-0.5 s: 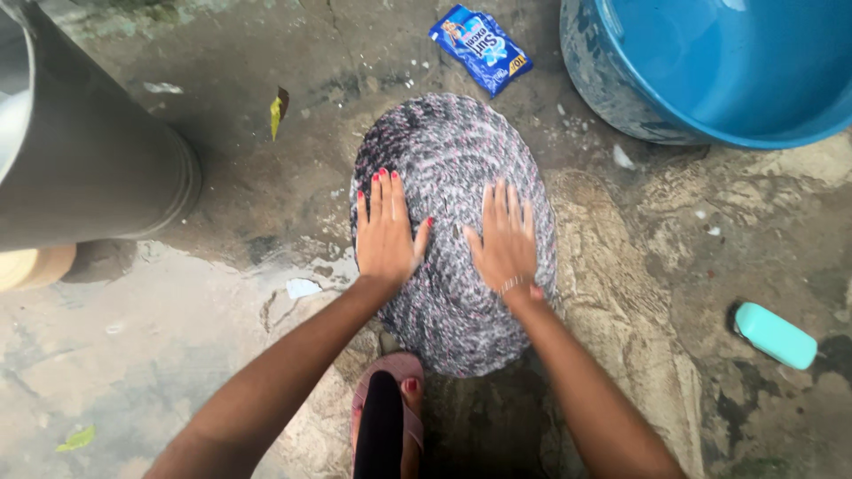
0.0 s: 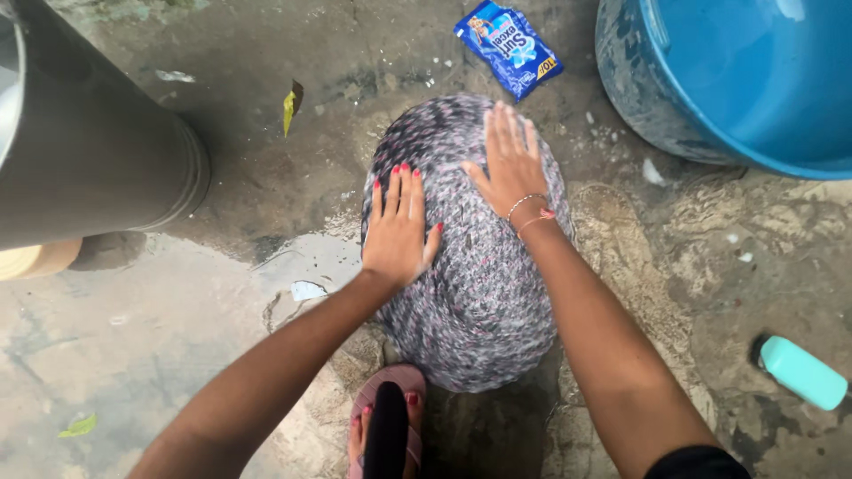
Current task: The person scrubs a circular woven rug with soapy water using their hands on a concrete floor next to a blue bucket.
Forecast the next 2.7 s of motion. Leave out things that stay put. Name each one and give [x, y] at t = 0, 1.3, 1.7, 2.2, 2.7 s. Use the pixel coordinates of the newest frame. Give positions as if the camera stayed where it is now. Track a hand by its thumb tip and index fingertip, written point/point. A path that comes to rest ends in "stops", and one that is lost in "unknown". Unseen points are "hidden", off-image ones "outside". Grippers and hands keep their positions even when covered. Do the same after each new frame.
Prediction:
gray speckled woven rug: [467, 242] [463, 220] stops
left hand: [438, 226]/[412, 173] [447, 183]/[438, 133] [449, 192]/[435, 141] stops
right hand: [464, 163]/[493, 109] [438, 227]/[451, 185] [457, 318]/[471, 272] [482, 139]/[527, 99] [472, 311]/[517, 271]

